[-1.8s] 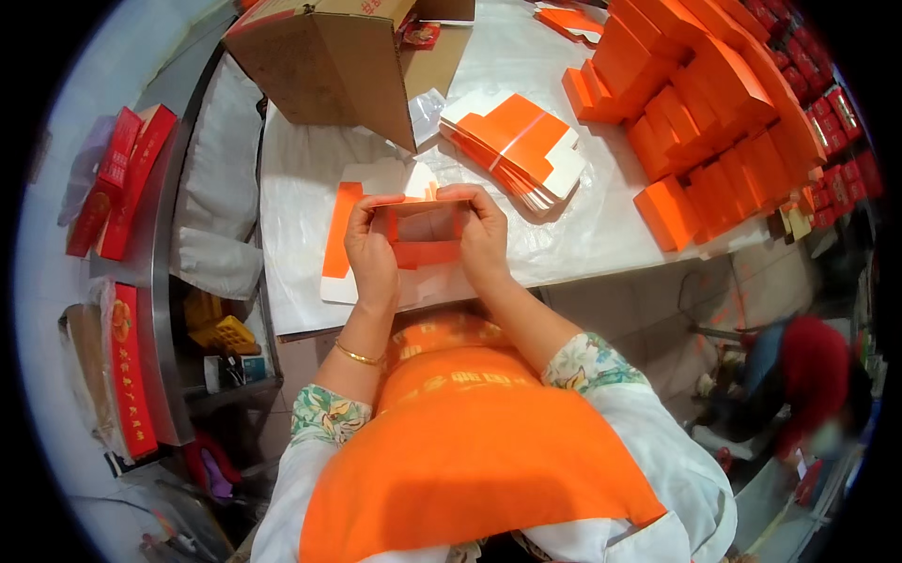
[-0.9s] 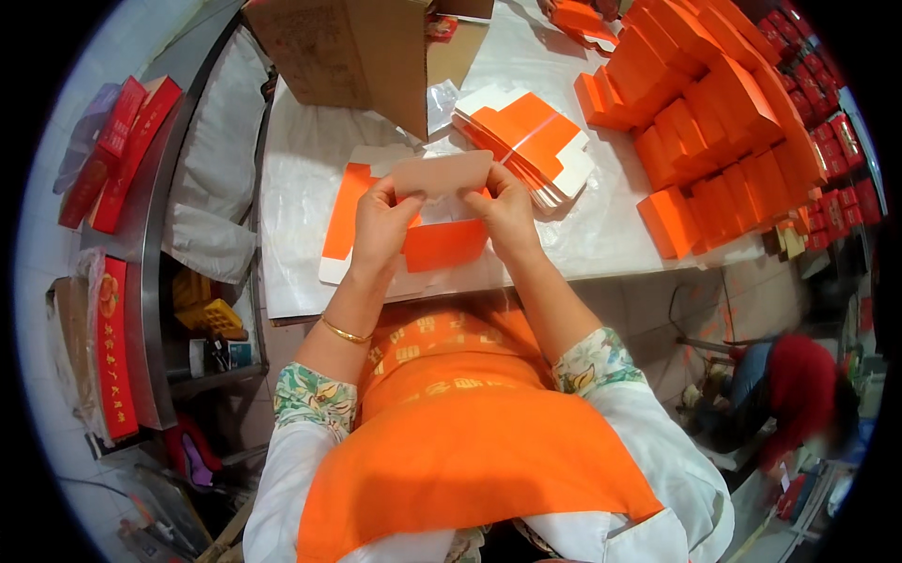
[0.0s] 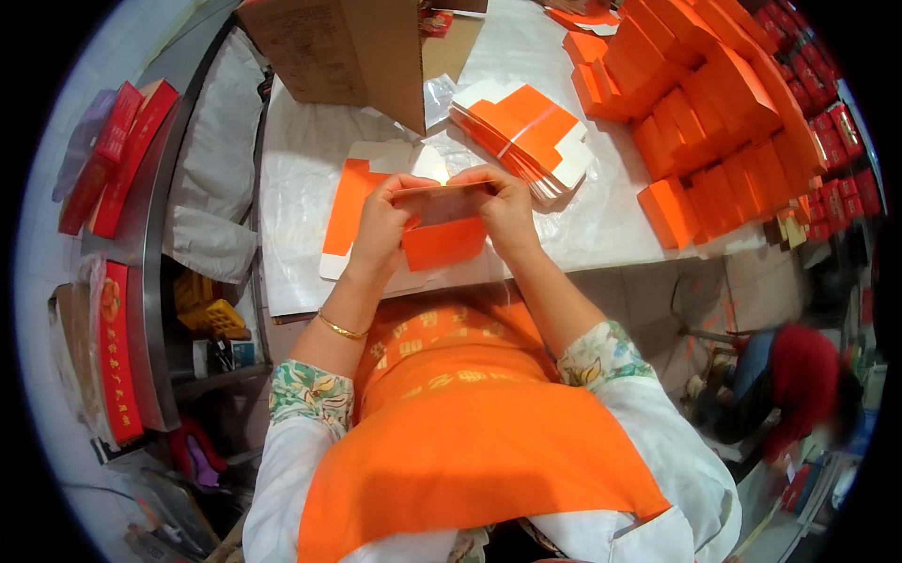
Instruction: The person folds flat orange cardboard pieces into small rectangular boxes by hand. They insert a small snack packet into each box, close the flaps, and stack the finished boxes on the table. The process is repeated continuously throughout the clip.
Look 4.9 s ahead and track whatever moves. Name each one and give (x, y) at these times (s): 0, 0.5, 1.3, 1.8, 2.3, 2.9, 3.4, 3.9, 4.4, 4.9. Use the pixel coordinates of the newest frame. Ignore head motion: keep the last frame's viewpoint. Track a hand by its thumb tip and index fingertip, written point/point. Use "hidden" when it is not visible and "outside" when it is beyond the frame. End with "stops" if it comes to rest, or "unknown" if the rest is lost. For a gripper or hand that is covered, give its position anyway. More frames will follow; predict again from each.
left hand: (420, 207)/(432, 188) (411, 208)/(420, 197) (423, 208)/(435, 197) (406, 211)/(417, 200) (395, 208)/(416, 206) (395, 218)/(416, 214) (424, 244)/(414, 198) (424, 243)/(408, 203) (434, 221)/(429, 192) (436, 211)/(433, 195)
right hand: (465, 194)/(453, 185) (460, 204)/(455, 190) (463, 212)/(449, 201) (465, 214)/(449, 206) (466, 212)/(448, 202) (468, 213)/(456, 206) (497, 224)/(468, 189) (473, 220)/(455, 210) (478, 230)/(459, 198) (462, 211)/(458, 196)

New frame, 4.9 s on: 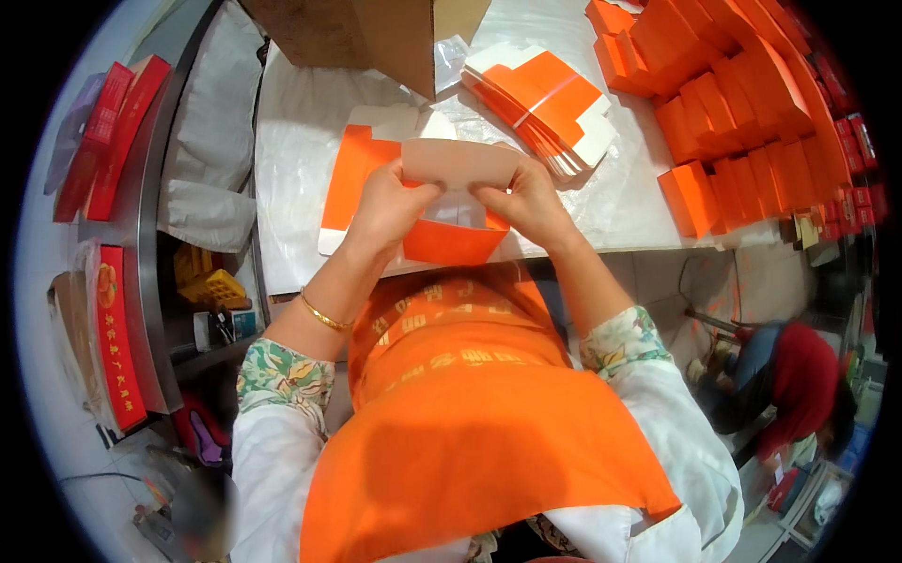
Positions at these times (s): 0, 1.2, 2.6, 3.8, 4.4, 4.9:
orange cardboard box: (455, 208) (450, 229) (460, 219) (449, 213) (462, 227) (446, 243)
left hand: (445, 184)/(442, 166) (425, 198)/(435, 192) (438, 204)/(446, 192) (466, 275)/(459, 230) (445, 236)/(451, 208) (417, 199)/(425, 185)
right hand: (474, 185)/(470, 168) (474, 201)/(445, 194) (484, 195)/(477, 190) (464, 188)/(450, 185) (476, 196)/(471, 184) (473, 204)/(466, 196)

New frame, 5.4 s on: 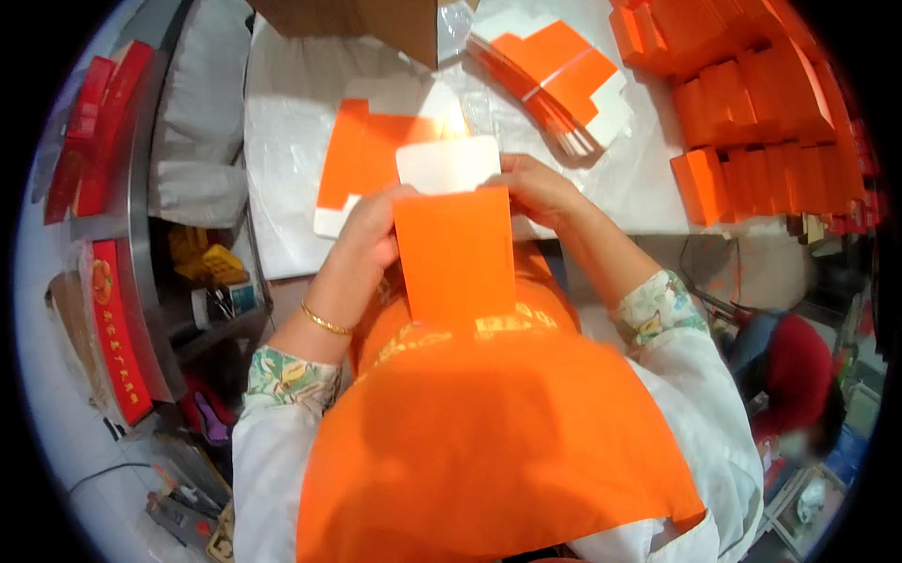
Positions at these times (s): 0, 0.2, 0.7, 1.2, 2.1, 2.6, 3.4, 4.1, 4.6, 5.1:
orange cardboard box: (455, 242) (451, 249) (472, 270) (447, 307) (475, 377) (431, 259) (442, 114) (450, 114) stops
left hand: (423, 191)/(434, 178) (416, 195)/(433, 181) (420, 216)/(436, 195) (388, 249)/(431, 240) (473, 401)/(427, 314) (421, 296)/(375, 226) (474, 195)/(432, 135) (426, 103)/(431, 93) (437, 105)/(445, 100) (435, 98)/(441, 94)
right hand: (477, 181)/(463, 172) (475, 184)/(457, 176) (507, 212)/(473, 204) (522, 270)/(461, 241) (517, 355)/(507, 355) (496, 271)/(501, 188) (477, 160)/(478, 126) (491, 108)/(492, 114) (488, 109)/(480, 121) (486, 96)/(479, 113)

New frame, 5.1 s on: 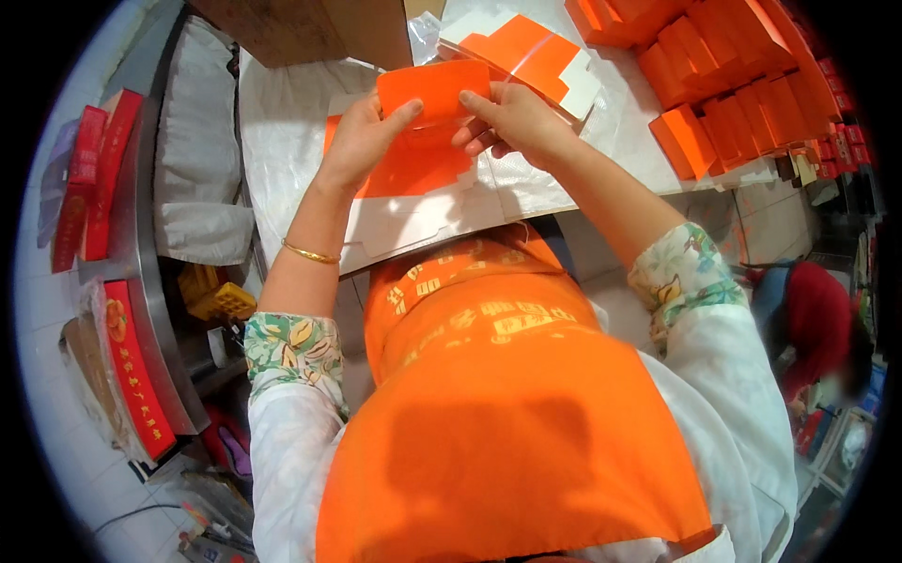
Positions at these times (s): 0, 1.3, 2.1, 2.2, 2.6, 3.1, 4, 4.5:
orange cardboard box: (433, 110) (448, 113) (462, 109) (462, 116) (477, 170) (485, 248) (494, 268) (495, 272)
left hand: (418, 101)/(423, 100) (431, 114)/(397, 95) (438, 103)/(435, 97) (417, 92)/(413, 80) (437, 150)/(434, 123) (428, 203)/(444, 182) (434, 210)/(460, 191) (425, 228)/(467, 203)
right hand: (463, 92)/(460, 110) (489, 100)/(515, 87) (464, 139)/(492, 89) (476, 138)/(495, 93) (517, 153)/(485, 120) (514, 176)/(474, 181) (528, 201)/(495, 189) (536, 208)/(492, 197)

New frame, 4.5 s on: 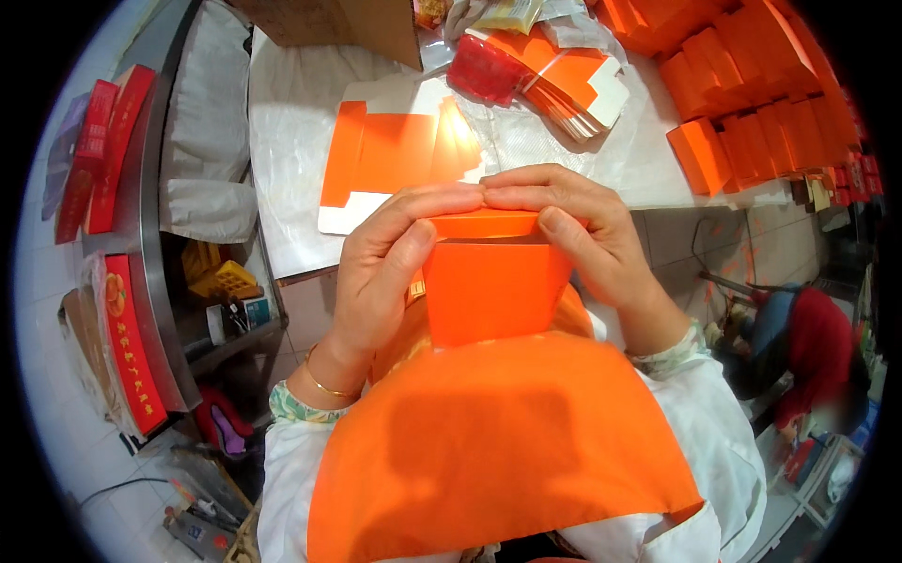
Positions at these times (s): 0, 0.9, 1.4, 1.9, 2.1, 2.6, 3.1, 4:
orange cardboard box: (493, 279) (495, 270) (491, 266) (520, 186) (471, 160) (469, 245) (483, 257) (481, 256)
left hand: (424, 226)/(470, 203) (451, 251)/(468, 196) (446, 222)/(466, 199) (424, 235)/(446, 201) (444, 222)/(407, 171) (415, 234)/(411, 185) (437, 243)/(441, 194) (427, 235)/(439, 204)
right hand: (543, 214)/(497, 199) (564, 225)/(507, 206) (538, 230)/(494, 204) (569, 171)/(544, 150) (526, 178)/(522, 144) (545, 183)/(520, 138) (540, 214)/(520, 198) (547, 235)/(541, 192)

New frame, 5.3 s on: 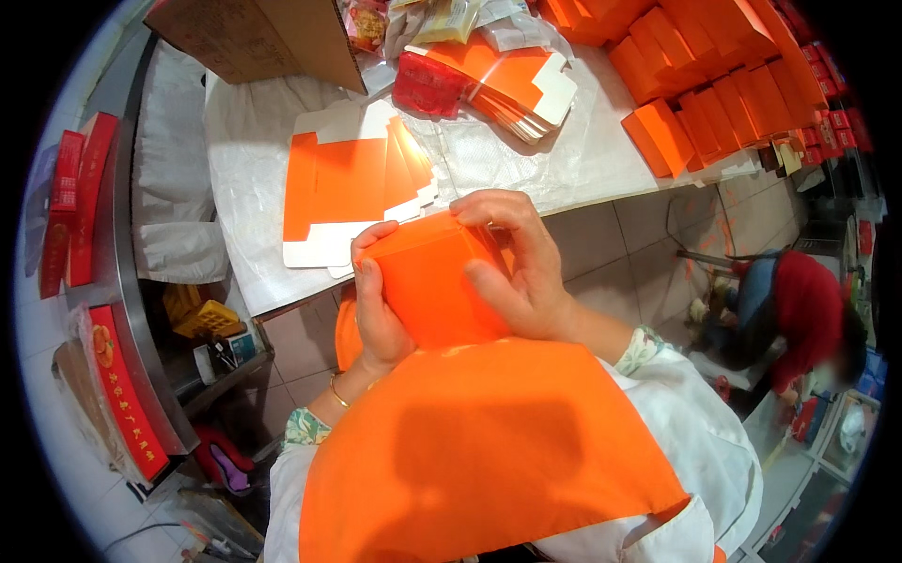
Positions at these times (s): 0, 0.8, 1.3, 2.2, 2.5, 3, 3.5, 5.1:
orange cardboard box: (440, 281) (439, 281) (432, 267) (569, 145) (693, 133) (678, 123) stops
left hand: (361, 256)/(393, 227) (363, 254)/(395, 227) (392, 276)/(378, 215) (462, 170)/(422, 118) (471, 185)/(464, 149) (570, 139)/(571, 125) (619, 89)/(609, 92) (437, 210)/(444, 197)
right hand: (473, 266)/(468, 219) (472, 266)/(467, 224) (477, 271)/(482, 177) (590, 179)/(574, 156) (701, 154)/(686, 147) (688, 142)/(686, 152) (652, 170)/(654, 166) (555, 125)/(572, 93)

